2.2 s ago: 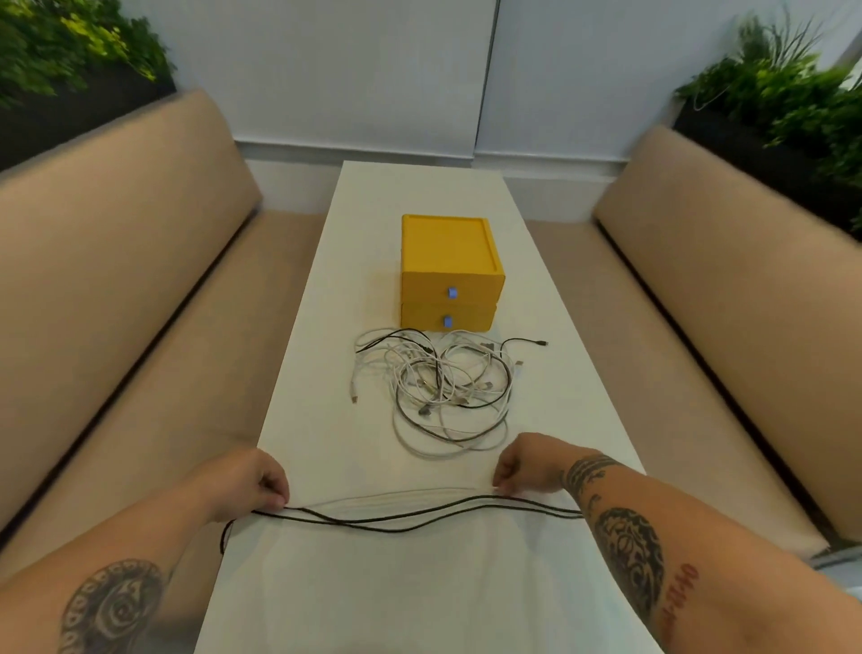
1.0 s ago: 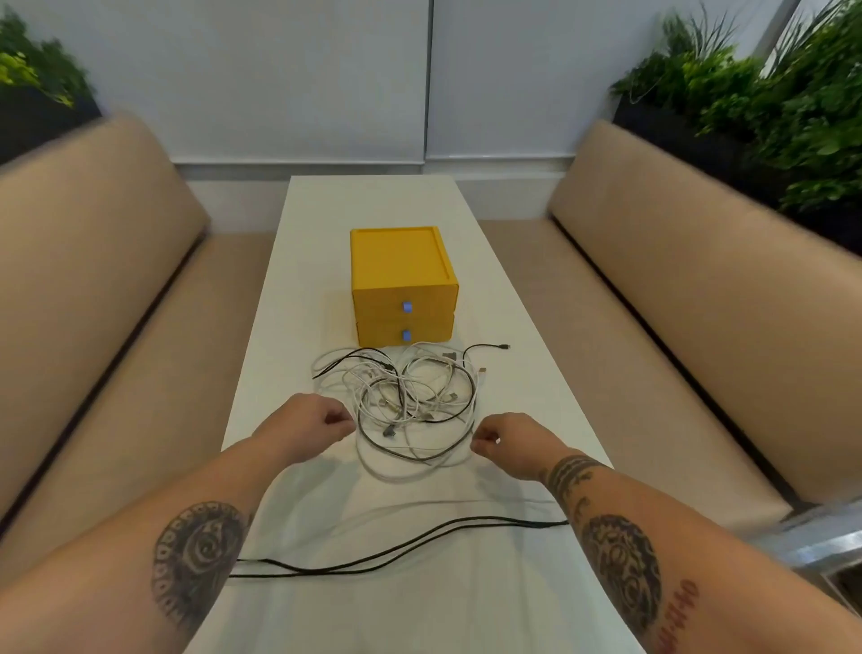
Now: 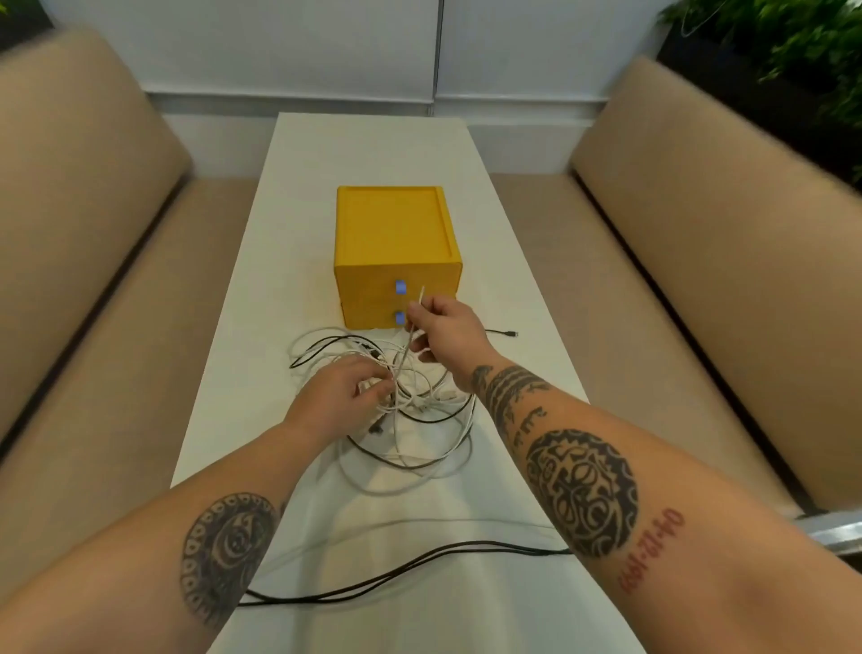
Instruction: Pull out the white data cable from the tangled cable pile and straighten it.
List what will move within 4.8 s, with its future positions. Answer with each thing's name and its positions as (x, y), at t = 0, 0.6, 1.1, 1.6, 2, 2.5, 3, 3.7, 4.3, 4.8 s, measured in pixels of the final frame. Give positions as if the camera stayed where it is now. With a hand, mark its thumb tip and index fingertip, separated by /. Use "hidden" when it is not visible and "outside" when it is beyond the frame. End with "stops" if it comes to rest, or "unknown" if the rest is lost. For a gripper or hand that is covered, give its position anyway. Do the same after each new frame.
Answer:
thick white data cable: (419, 303) (385, 22) (387, 67) (448, 122) (409, 178) (368, 244) (350, 211) (371, 273) (408, 246) (364, 266)
tangled cable pile: (400, 402) (415, 382) (400, 393) stops
left hand: (391, 381)/(392, 378) (375, 284)/(383, 282) (307, 130)/(321, 138) (371, 124)/(381, 140) (385, 160)/(397, 185) (287, 231)/(300, 252) (235, 181)/(255, 187) (188, 248)/(197, 259) (398, 241)/(397, 276) (217, 241)/(240, 263)
right hand: (411, 304)/(413, 324) outside/(381, 11) (502, 43)/(478, 80) (554, 178)/(570, 208) (431, 163)/(422, 192) (430, 225)/(438, 232) (454, 221)/(457, 248) (544, 295)/(541, 314) (421, 240)/(423, 281) (508, 291)/(505, 323)

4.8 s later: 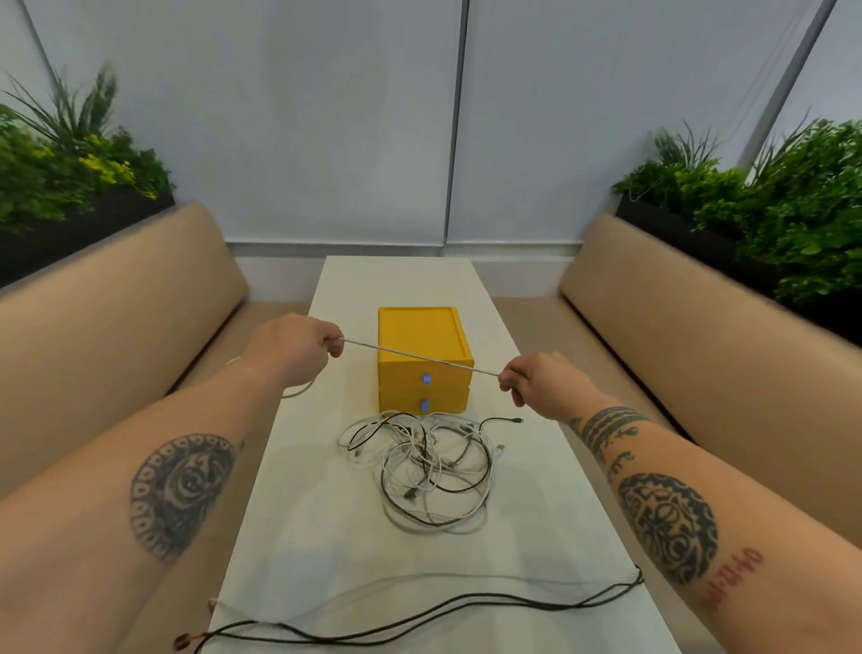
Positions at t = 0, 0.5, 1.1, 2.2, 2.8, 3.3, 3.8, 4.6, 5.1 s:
thick white data cable: (411, 356) (423, 384) (436, 353) (376, 587) (389, 576) (396, 596) (418, 572) stops
white data cable: hidden hidden hidden hidden hidden hidden hidden (482, 480) (458, 349)
thin white data cable: (428, 574) (428, 574) (428, 574) (428, 574) (428, 574) (409, 593) (435, 561) stops
black cable: (428, 610) (428, 610) (428, 610) (428, 610) (428, 610) (404, 621) (438, 616) stops
black cable: (432, 618) (432, 618) (432, 618) (432, 618) (432, 618) (409, 634) (445, 620) stops
left hand: (322, 339)/(333, 353) (344, 365)/(347, 386) (380, 348)/(384, 329) (209, 605)/(214, 605) (213, 619)/(215, 605) (335, 636)/(339, 607) (370, 539)/(368, 539) (420, 487)/(418, 491) (422, 416)/(425, 431)
right hand: (508, 372)/(507, 394) (545, 410)/(543, 420) (491, 360)/(486, 377) (540, 586)/(544, 583) (501, 568)/(504, 544) (453, 615)/(449, 581) (452, 558)/(461, 547) (488, 481)/(497, 491) (456, 347)/(462, 363)

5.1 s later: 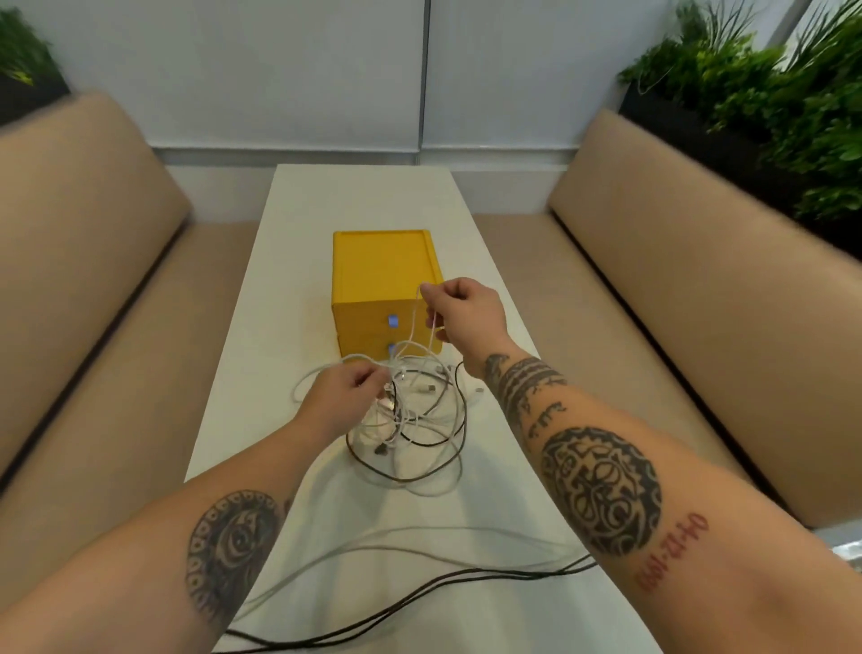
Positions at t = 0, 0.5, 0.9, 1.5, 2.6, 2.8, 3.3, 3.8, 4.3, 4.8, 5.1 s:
white data cable: (426, 290) (407, 173) (395, 206) (378, 170) (358, 261) (361, 270) (361, 238) (365, 257) (397, 304) (412, 329) (411, 346)
left hand: (384, 370)/(389, 387) (393, 271)/(410, 271) (296, 253)/(317, 264) (375, 163)/(376, 177) (178, 250)/(206, 271) (192, 264)/(210, 288) (348, 251)/(373, 246) (246, 234)/(251, 264) (219, 271)/(219, 303) (180, 283)/(184, 314) (171, 303)/(185, 325)
right hand: (423, 287)/(431, 307) (402, 90)/(415, 107) (546, 75)/(540, 104) (501, 218)/(482, 240) (493, 268)/(489, 296) (493, 273)/(491, 303) (363, 223)/(372, 255) (467, 266)/(467, 302) (558, 324)/(559, 356) (638, 363)/(625, 386) (637, 378)/(622, 388)

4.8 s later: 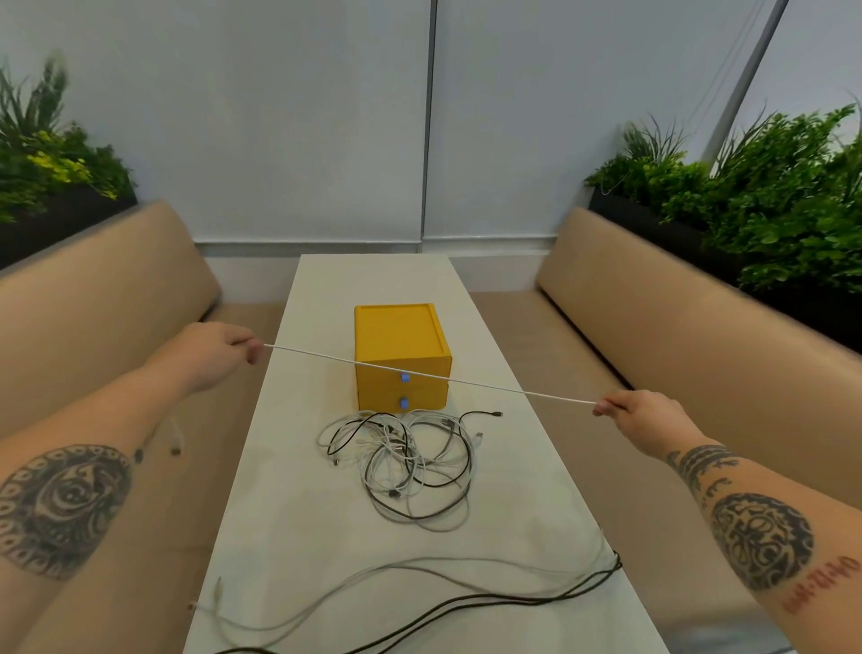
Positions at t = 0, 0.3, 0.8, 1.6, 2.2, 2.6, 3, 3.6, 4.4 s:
white data cable: (424, 375) (424, 389) (384, 522) (343, 569) (383, 614) (398, 620) (401, 612) (402, 619) hidden
black cable: (418, 619) (418, 619) (418, 619) (418, 619) (418, 619) (394, 639) (398, 615) (413, 602) (413, 602)
black cable: (422, 626) (422, 626) (422, 626) (422, 626) (422, 626) (398, 648) (404, 627) (419, 604) (419, 604)
left hand: (253, 341)/(254, 364) (244, 357)/(252, 373) (286, 414)/(292, 433) (213, 582)/(219, 591) (267, 608)/(280, 573) outside/(250, 639) outside/(214, 646) (298, 577)/(276, 589) (381, 511)/(371, 482)
right hand: (604, 399)/(596, 419) (605, 413)/(594, 421) (530, 468)/(523, 450) (438, 558)/(444, 577) (476, 572)/(481, 579) (513, 594)/(530, 566) (551, 578)/(565, 569) (464, 557)/(468, 542) (398, 467)/(399, 446)

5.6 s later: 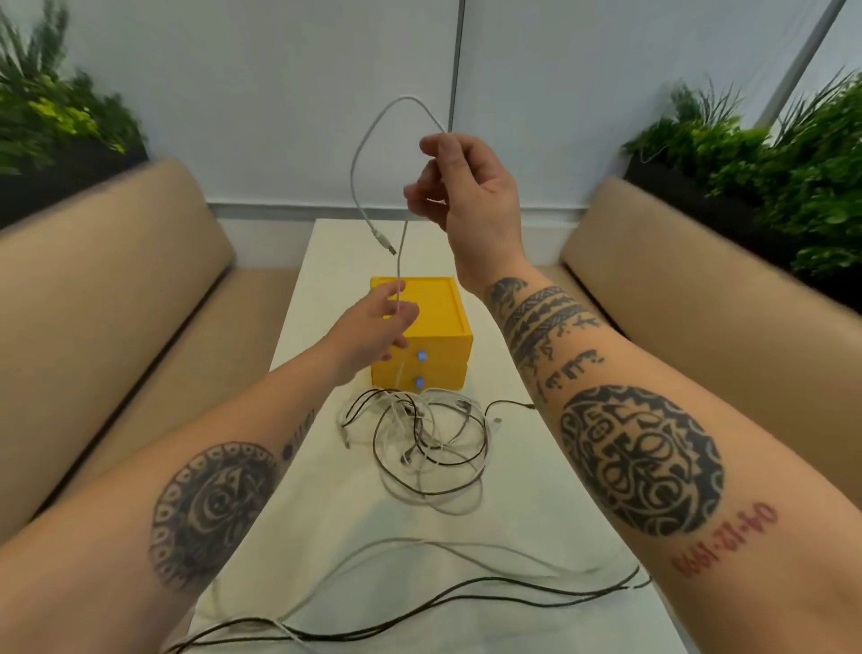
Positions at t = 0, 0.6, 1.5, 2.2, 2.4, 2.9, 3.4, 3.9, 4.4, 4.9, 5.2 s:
long white data cable: (403, 249) (389, 184) (437, 172) (420, 126) (424, 163) (477, 199) (482, 157) (506, 194) (521, 110) (515, 222) (534, 191)
tangled cable pile: (423, 442) (423, 442) (423, 442) (423, 442) (423, 442) (423, 442) (423, 442) (409, 441) (415, 421) (406, 421) (407, 437)
left hand: (413, 303)/(411, 290) (384, 161)/(395, 167) (415, 314)/(405, 287) (377, 211)/(391, 212) (389, 142)/(403, 139) (456, 205)/(469, 190) (408, 286)/(409, 297) (378, 234)/(386, 243) (434, 108)/(434, 120) (392, 270)/(398, 258) (400, 345)/(405, 351)
right hand: (446, 151)/(423, 158) (499, 279)/(497, 307) (465, 146)/(442, 157) (542, 211)/(523, 213) (499, 302)/(489, 321) (450, 226)/(490, 189) (476, 141)/(453, 168) (545, 197)/(514, 202) (421, 253)/(426, 245) (420, 229)/(411, 243) (448, 169)/(432, 184)

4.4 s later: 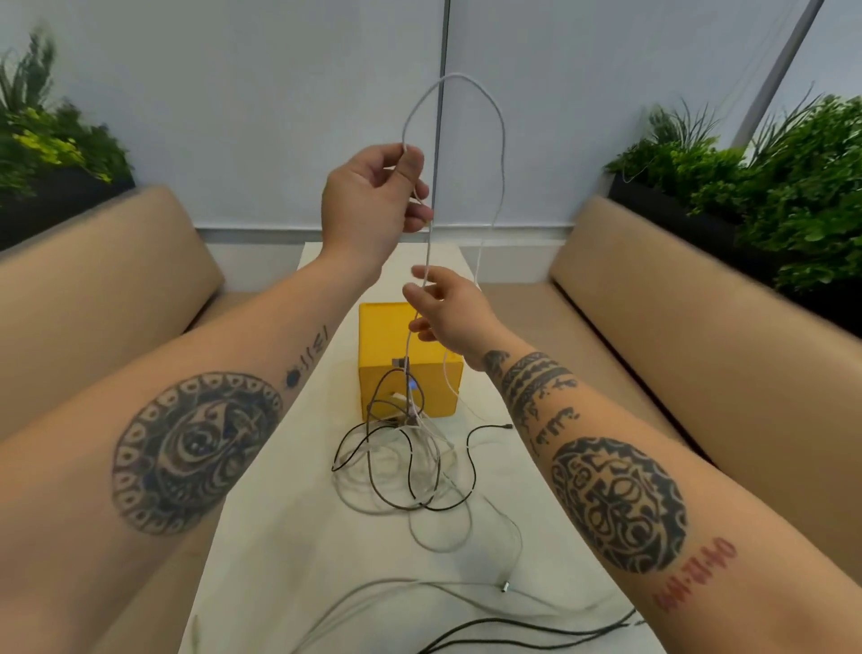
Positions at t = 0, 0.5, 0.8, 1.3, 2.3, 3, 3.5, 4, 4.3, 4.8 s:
long white data cable: (501, 148) (500, 255) (517, 223) (536, 224) (471, 325) (496, 215) (468, 297) (461, 427) (432, 451) (424, 465)
tangled cable pile: (403, 463) (396, 461) (398, 471) (400, 456) (385, 461) (382, 477) stops
left hand: (415, 148)/(416, 159) (378, 303)/(384, 291) (389, 377)/(393, 382) (357, 307)/(368, 313) (393, 303)/(400, 313) (361, 304)/(380, 319) (343, 319)/(361, 327) (350, 374)/(368, 360) (364, 355)/(372, 338) (318, 294)/(340, 301)
right hand: (407, 286)/(412, 277) (405, 263)/(396, 277) (431, 205)/(415, 220) (493, 208)/(473, 221) (415, 264)/(417, 296) (494, 195)/(473, 219) (467, 287)/(456, 305) (507, 431)/(503, 411) (503, 564)/(482, 553) (514, 548)/(491, 548)

